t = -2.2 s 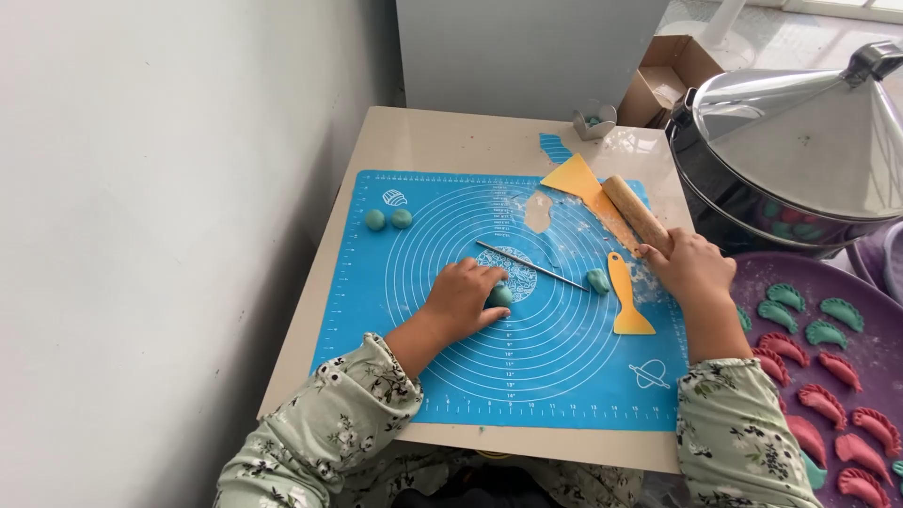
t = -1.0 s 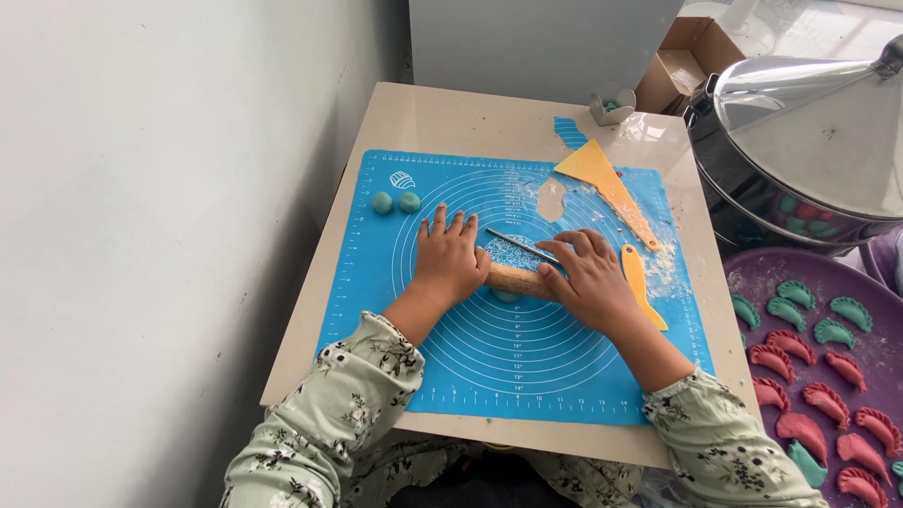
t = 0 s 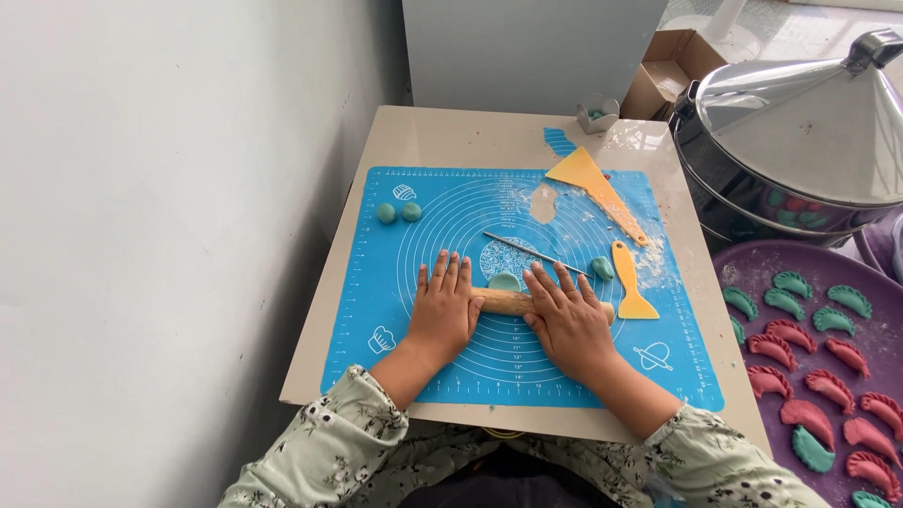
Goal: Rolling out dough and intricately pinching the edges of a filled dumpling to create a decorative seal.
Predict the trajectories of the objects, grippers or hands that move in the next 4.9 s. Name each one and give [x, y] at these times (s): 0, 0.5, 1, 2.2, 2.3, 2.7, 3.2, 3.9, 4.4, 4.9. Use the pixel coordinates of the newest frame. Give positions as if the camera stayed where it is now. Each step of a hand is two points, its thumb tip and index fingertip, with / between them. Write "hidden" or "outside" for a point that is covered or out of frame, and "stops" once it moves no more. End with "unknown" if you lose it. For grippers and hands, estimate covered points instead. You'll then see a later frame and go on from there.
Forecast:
wooden rolling pin: [519, 303] [512, 280] [515, 265] [510, 277] [510, 283] [512, 276] [519, 249] [519, 267] [527, 284] [519, 276]
teal wrapper dough: [504, 286] [503, 298] [505, 290] [503, 291] [503, 295] [503, 289] [505, 247] [507, 279] [505, 299] [497, 288]
left hand: [481, 296]/[467, 262] [487, 246]/[464, 221] [487, 230]/[461, 197] [486, 253]/[476, 219] [486, 263]/[475, 227] [487, 253]/[465, 226] [495, 215]/[463, 182] [500, 255]/[486, 232] [517, 280]/[520, 264] [511, 275]/[510, 261]
right hand: [526, 313]/[525, 274] [523, 252]/[527, 227] [519, 224]/[543, 195] [525, 254]/[537, 224] [525, 263]/[535, 231] [521, 254]/[531, 227] [522, 213]/[543, 182] [525, 255]/[528, 226] [521, 304]/[534, 279] [526, 292]/[527, 272]

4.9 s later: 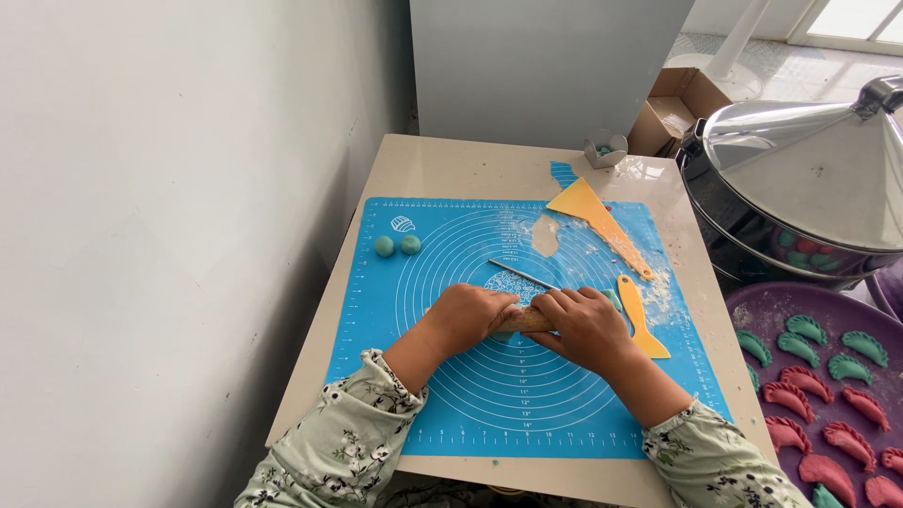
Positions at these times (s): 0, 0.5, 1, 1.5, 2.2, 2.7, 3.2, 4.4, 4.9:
wooden rolling pin: [528, 320] [540, 322] [539, 319] [585, 258] [640, 257] [641, 257] [648, 260] [643, 256] [634, 250]
teal wrapper dough: [502, 330] [510, 329] [519, 311] [493, 287] [497, 296] [498, 297] [517, 308] [516, 318] [512, 330]
left hand: [517, 315]/[516, 299] [520, 364]/[526, 304] [518, 318]/[528, 297] [502, 287]/[499, 280] [502, 300]/[498, 285] [504, 293]/[501, 283] [516, 307]/[532, 278] [508, 311]/[510, 301] [510, 313]/[513, 304]
right hand: [531, 332]/[533, 310] [546, 322]/[537, 304] [549, 312]/[544, 300] [591, 278]/[622, 262] [643, 269]/[664, 260] [644, 270]/[664, 253] [538, 320]/[539, 307] [639, 269]/[655, 249] [633, 264]/[644, 243]

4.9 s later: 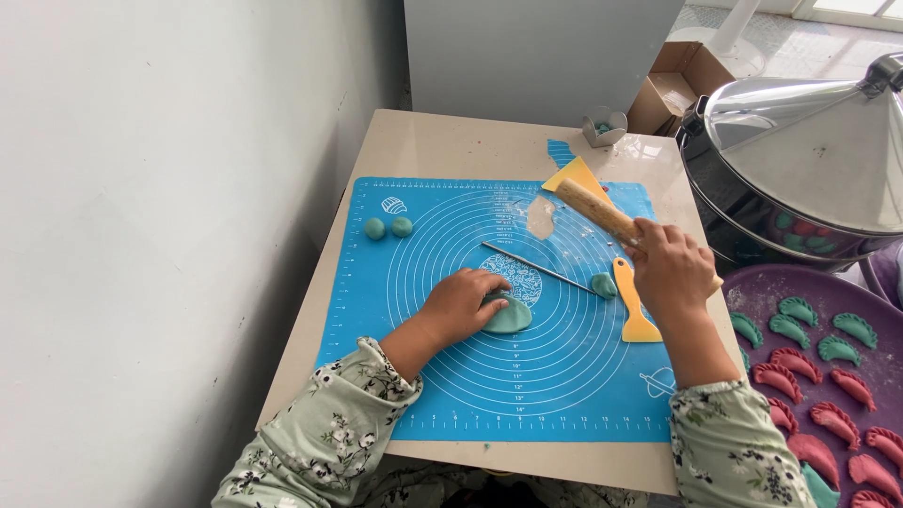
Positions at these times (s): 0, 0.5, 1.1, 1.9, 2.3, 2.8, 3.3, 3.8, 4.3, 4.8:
wooden rolling pin: [632, 233] [531, 290] [540, 304] [542, 319] [544, 333] [549, 349] [544, 344] [540, 305] [539, 294] [546, 326]
teal wrapper dough: [506, 315] [499, 316] [511, 321] [510, 326] [512, 321] [513, 314] [507, 309] [501, 304] [498, 287] [499, 298]
left hand: [505, 298]/[508, 288] [491, 259]/[495, 245] [501, 283]/[503, 249] [500, 285]/[499, 246] [509, 300]/[507, 267] [514, 325]/[509, 291] [512, 316]/[505, 283] [502, 274]/[491, 232] [502, 232]/[478, 203] [524, 302]/[508, 278]
right hand: [631, 247]/[642, 225] [554, 302]/[548, 282] [531, 298]/[526, 278] [517, 279]/[512, 257] [520, 296]/[512, 279] [523, 319]/[510, 289] [517, 308]/[509, 286] [512, 262]/[525, 222] [514, 246]/[535, 200] [527, 305]/[514, 256]

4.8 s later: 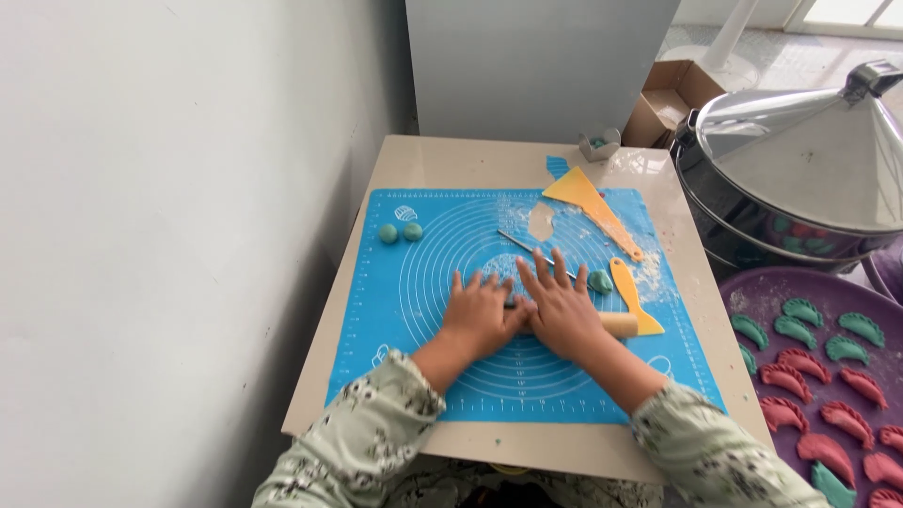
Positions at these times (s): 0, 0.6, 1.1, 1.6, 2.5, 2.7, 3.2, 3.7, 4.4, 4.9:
wooden rolling pin: [547, 322] [543, 335] [648, 238] [677, 262] stops
teal wrapper dough: [504, 301] [505, 315] [507, 325] [512, 322] [530, 307] stops
left hand: [526, 301]/[512, 281] [494, 321]/[510, 294] [499, 313]/[504, 302] [512, 310]/[519, 308] [520, 307]/[521, 292] [517, 305]/[521, 296] [524, 310]/[529, 304] [527, 310]/[526, 312] [536, 319]/[537, 307] [517, 296]/[530, 294]
right hand: [531, 307]/[517, 262] [547, 354]/[537, 327] [628, 262]/[659, 231] [662, 255]/[675, 239] [546, 305]/[536, 298] [541, 317]/[534, 284] [544, 307]/[536, 284] [535, 315]/[535, 280] [552, 304]/[539, 293] [553, 303]/[537, 280]

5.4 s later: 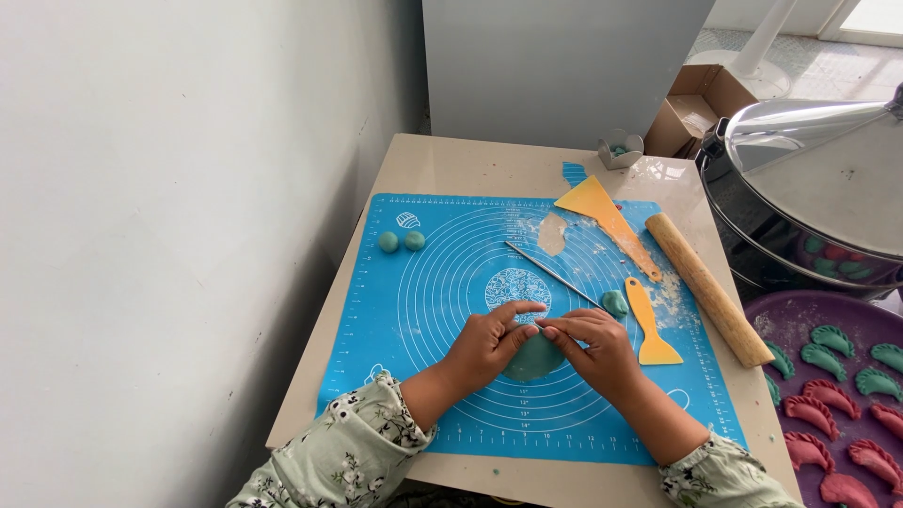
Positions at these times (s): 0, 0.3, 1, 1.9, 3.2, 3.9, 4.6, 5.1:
teal wrapper dough: [535, 356] [533, 343] [536, 341] [540, 331] [520, 356] stops
teal dough lump: [614, 303] [614, 303] [614, 303] [614, 303] [540, 334] [545, 335] [538, 336] [544, 342]
left hand: [529, 327]/[542, 308] [536, 331]/[531, 290] [536, 328]/[537, 327] [520, 317]/[519, 300] [534, 322]/[537, 319] [540, 334]/[542, 326] [535, 333]/[540, 326] [540, 332]/[544, 341]
right hand: [548, 332]/[538, 320] [549, 334]/[546, 327] [543, 337]/[536, 322] [550, 329]/[544, 308] [536, 349]/[530, 324] [544, 340]/[540, 325] stops

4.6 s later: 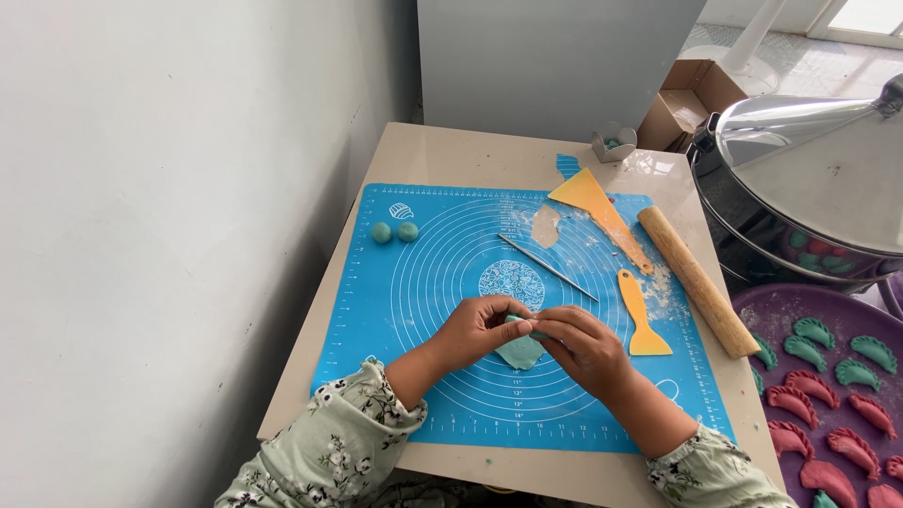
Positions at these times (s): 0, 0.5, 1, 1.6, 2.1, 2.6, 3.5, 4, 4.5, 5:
teal dough lump: [533, 327] [539, 333] [595, 298] [613, 292] stops
small teal dough piece: hidden hidden [499, 308] [479, 291] [500, 308] [522, 334] [530, 328] [540, 335] stops
left hand: [530, 324]/[534, 318] [535, 323]/[538, 333] [513, 304]/[516, 320] [486, 287]/[495, 293] [517, 301]/[535, 291] [541, 336]/[537, 283] [535, 325]/[545, 325] [537, 326]/[548, 351] [539, 329]/[551, 337] [536, 327]/[540, 345]
right hand: [540, 332]/[530, 325] [542, 336]/[534, 328] [584, 303]/[584, 290] [610, 297]/[610, 277] [552, 319]/[550, 286] [522, 342]/[518, 324] [526, 335]/[528, 314] [531, 343]/[531, 322] [534, 342]/[541, 324] [517, 347]/[524, 317]

